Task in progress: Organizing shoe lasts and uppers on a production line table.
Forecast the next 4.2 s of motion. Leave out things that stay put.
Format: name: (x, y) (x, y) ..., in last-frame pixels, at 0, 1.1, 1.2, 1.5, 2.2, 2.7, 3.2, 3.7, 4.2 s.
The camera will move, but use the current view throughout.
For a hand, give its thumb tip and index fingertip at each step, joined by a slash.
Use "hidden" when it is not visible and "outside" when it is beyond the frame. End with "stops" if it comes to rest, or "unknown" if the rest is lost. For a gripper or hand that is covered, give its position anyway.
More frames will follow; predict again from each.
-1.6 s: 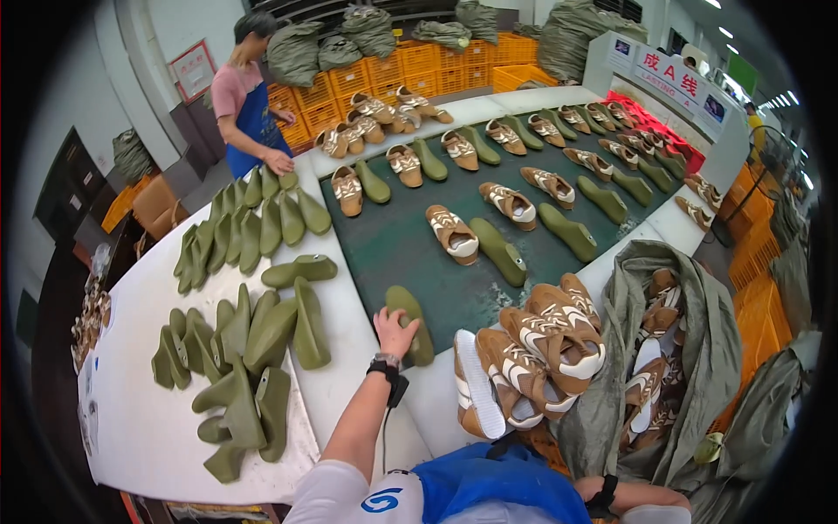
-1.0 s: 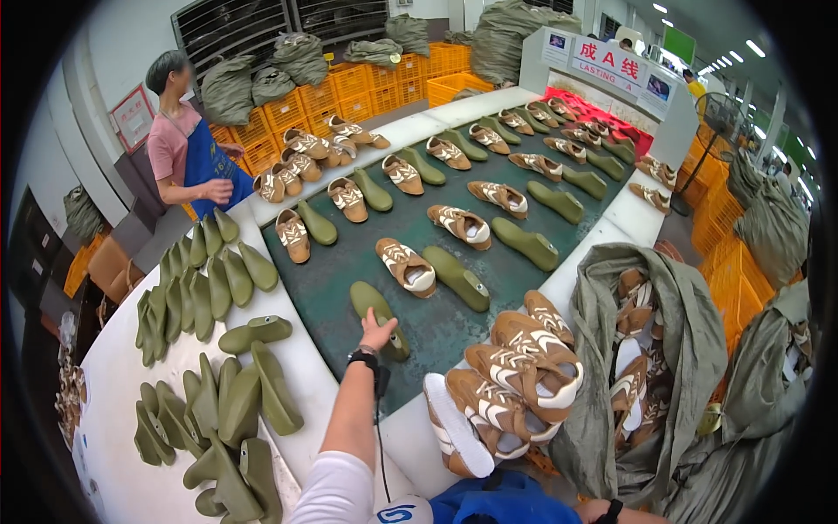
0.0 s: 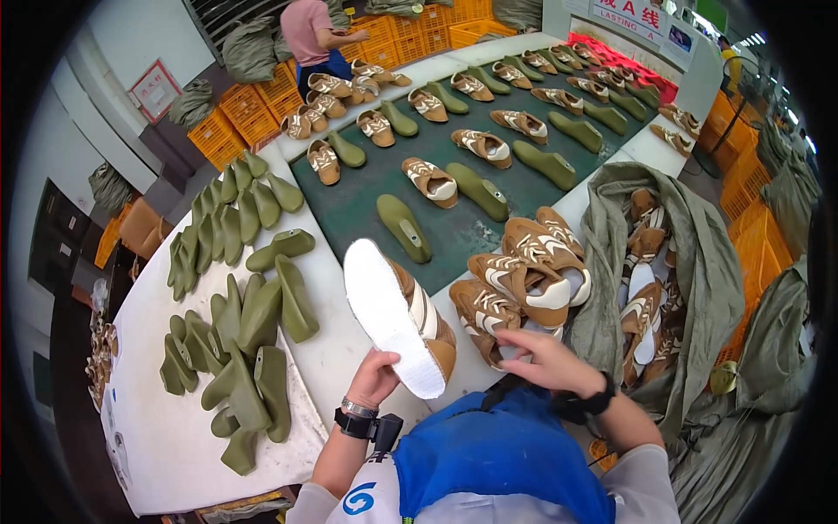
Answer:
brown and white shoe upper: (399, 318) (374, 323) (373, 321) (374, 325) (385, 332) (394, 286) (418, 301) (404, 297) (390, 286)
left hand: (398, 355)/(406, 332) (338, 316)/(381, 300) (340, 317)/(379, 301) (317, 290)/(354, 281) (324, 280)/(335, 279) (396, 329)/(360, 295) (414, 332)/(404, 322) (377, 312)/(377, 312) (404, 332)/(411, 322)
right hand: (505, 368)/(500, 336) (425, 387)/(415, 360) (425, 391)/(415, 365) (429, 402)/(428, 378) (434, 389)/(443, 358) (437, 368)/(445, 350) (435, 378)/(436, 365) (431, 380)/(430, 367) (432, 350)/(428, 325)

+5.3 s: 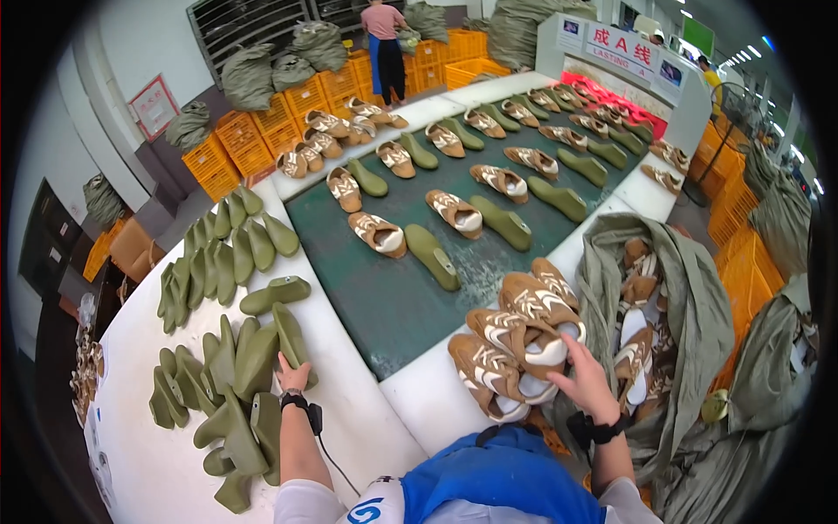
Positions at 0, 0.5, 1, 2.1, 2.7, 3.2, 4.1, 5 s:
green shoe last: (292, 343) (364, 382) (370, 336) hidden (413, 294) stops
brown and white shoe upper: (521, 341) (515, 298) (530, 321) (421, 365) (431, 364) (385, 333) (346, 283) (340, 270)
left hand: (306, 367)/(276, 352) (350, 417)/(329, 391) (375, 344)/(355, 323) (359, 332)/(384, 314) (348, 332)/(372, 325) (378, 367)/(396, 355) (414, 395)/(414, 390) (371, 312)/(355, 296)
right hand: (551, 380)/(566, 334) (537, 369)/(558, 348) (544, 388)/(565, 369) (466, 415)/(465, 393) (499, 376)/(474, 357) (465, 403)/(458, 367) (523, 395)/(522, 376) (555, 410)/(559, 398)

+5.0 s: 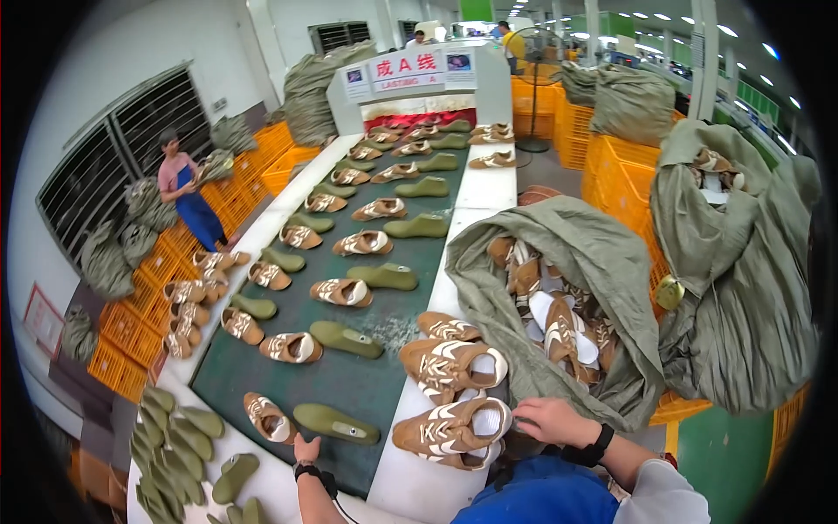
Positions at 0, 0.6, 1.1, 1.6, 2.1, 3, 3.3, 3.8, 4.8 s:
brown and white shoe upper: (270, 419) (271, 394) stops
brown and white shoe upper: (452, 428) (445, 414) (438, 446) (407, 480) (376, 514) (380, 507) stops
brown and white shoe upper: (458, 456) (458, 456) (458, 456) (458, 456) (441, 451) (414, 438) stops
green shoe last: outside outside outside outside outside outside outside outside (294, 507)
green shoe last: outside outside outside outside outside outside outside (297, 509) outside
green shoe last: (234, 477) (234, 477) (234, 477) (234, 477) (234, 477) (234, 477) (234, 477) (234, 477) (249, 457)
left hand: (320, 438)/(298, 432) (394, 498)/(383, 487) (359, 454)/(355, 444) (393, 487)/(390, 476) (392, 523)/(410, 523) outside outside outside outside
right hand: (521, 425)/(516, 413) (492, 427)/(494, 416) (492, 398)/(474, 414) (461, 482)/(441, 470) (475, 442)/(458, 434) outside outside (316, 506)/(313, 488) (272, 461)/(268, 445)

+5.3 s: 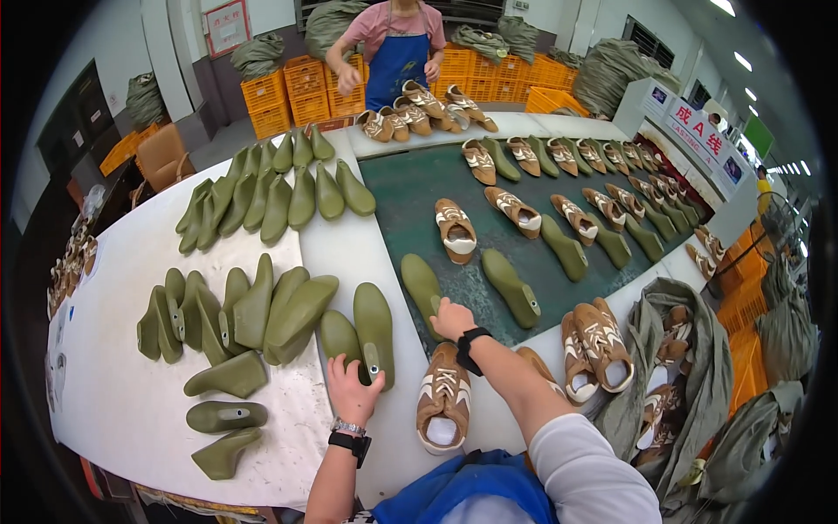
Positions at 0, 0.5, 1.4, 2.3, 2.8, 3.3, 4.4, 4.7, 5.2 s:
green shoe last: (423, 293) (462, 297) stops
brown and white shoe upper: (659, 415) (659, 415) (659, 415) (653, 396) (570, 389) (579, 391) (425, 99) stops
left hand: (378, 375)/(357, 365) (370, 373)/(351, 368) (498, 432)/(510, 410) (578, 397)/(577, 350) (518, 320)/(519, 321) (423, 393)/(411, 378) (378, 351)/(368, 325) (370, 336)/(360, 315) (368, 346)/(362, 328)
right hand: (431, 318)/(447, 307) (475, 347)/(481, 342) (583, 427)/(584, 412) (654, 401)/(627, 388) (609, 413)/(593, 403) (570, 417)/(573, 398) (570, 453)/(560, 443) outside/(566, 522) (578, 518)/(570, 510)

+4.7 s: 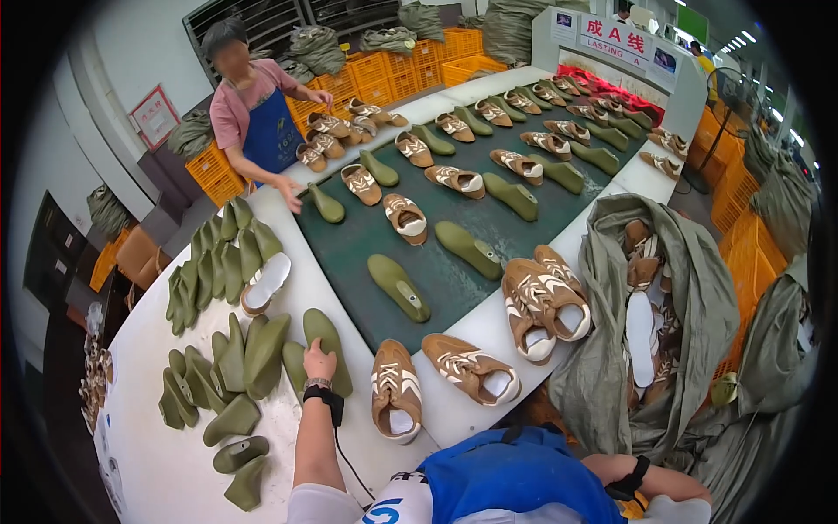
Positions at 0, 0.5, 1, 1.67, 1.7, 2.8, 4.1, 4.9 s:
brown and white shoe upper: (470, 369) (470, 369) (470, 363) (454, 357) (455, 354) (349, 259) (434, 266) (434, 266)
brown and white shoe upper: (640, 338) (640, 338) (640, 338) (640, 338) (640, 338) (640, 338) (636, 336) (512, 345)
left hand: (331, 355)/(318, 340) (331, 365)/(322, 351) (337, 378)/(324, 363) (370, 327)/(378, 333) (366, 322)/(377, 331) (347, 399)/(318, 386) (327, 375)/(314, 370) (457, 391)/(459, 375)
right hand: (579, 500)/(571, 489) (574, 484)/(566, 477) (496, 397)/(493, 383) (527, 329)/(494, 335) (527, 325)/(493, 333) (374, 284)/(370, 268) (636, 370)/(656, 361) (496, 379)/(506, 370)

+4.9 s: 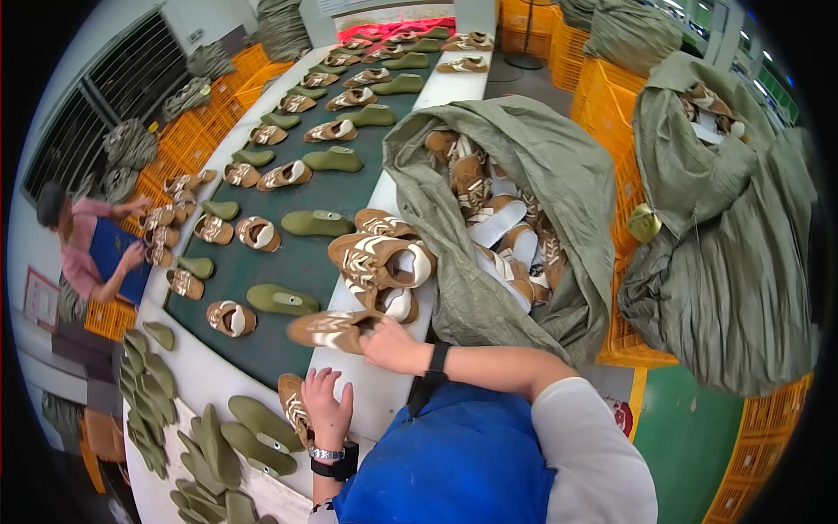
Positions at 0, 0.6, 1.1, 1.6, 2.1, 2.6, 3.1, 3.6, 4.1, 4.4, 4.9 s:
brown and white shoe upper: (338, 331) (374, 355) stops
brown and white shoe upper: (504, 276) (504, 276) (500, 282) (412, 277) (362, 328) stops
brown and white shoe upper: hidden hidden hidden hidden (510, 278) (510, 278) (526, 262) (380, 349) (359, 371) (349, 378) (196, 393)
left hand: (346, 390)/(336, 376) (340, 405)/(323, 394) (335, 404)/(323, 390) (346, 377)/(335, 359) (351, 423)/(335, 396) (348, 419)/(335, 395) (346, 418)/(333, 394) (344, 386)/(310, 327) (308, 420)/(305, 383) (290, 427)/(300, 392) (211, 404)/(184, 401)
right hand: (372, 359)/(375, 347) (377, 279)/(377, 250) (513, 283)/(524, 275) (475, 272)/(462, 253) (400, 316)/(392, 306) (457, 342)/(449, 330) (541, 283)/(538, 278) (430, 327)/(403, 306) (394, 328)/(391, 309) (372, 323)/(360, 319) (455, 262)/(449, 260)

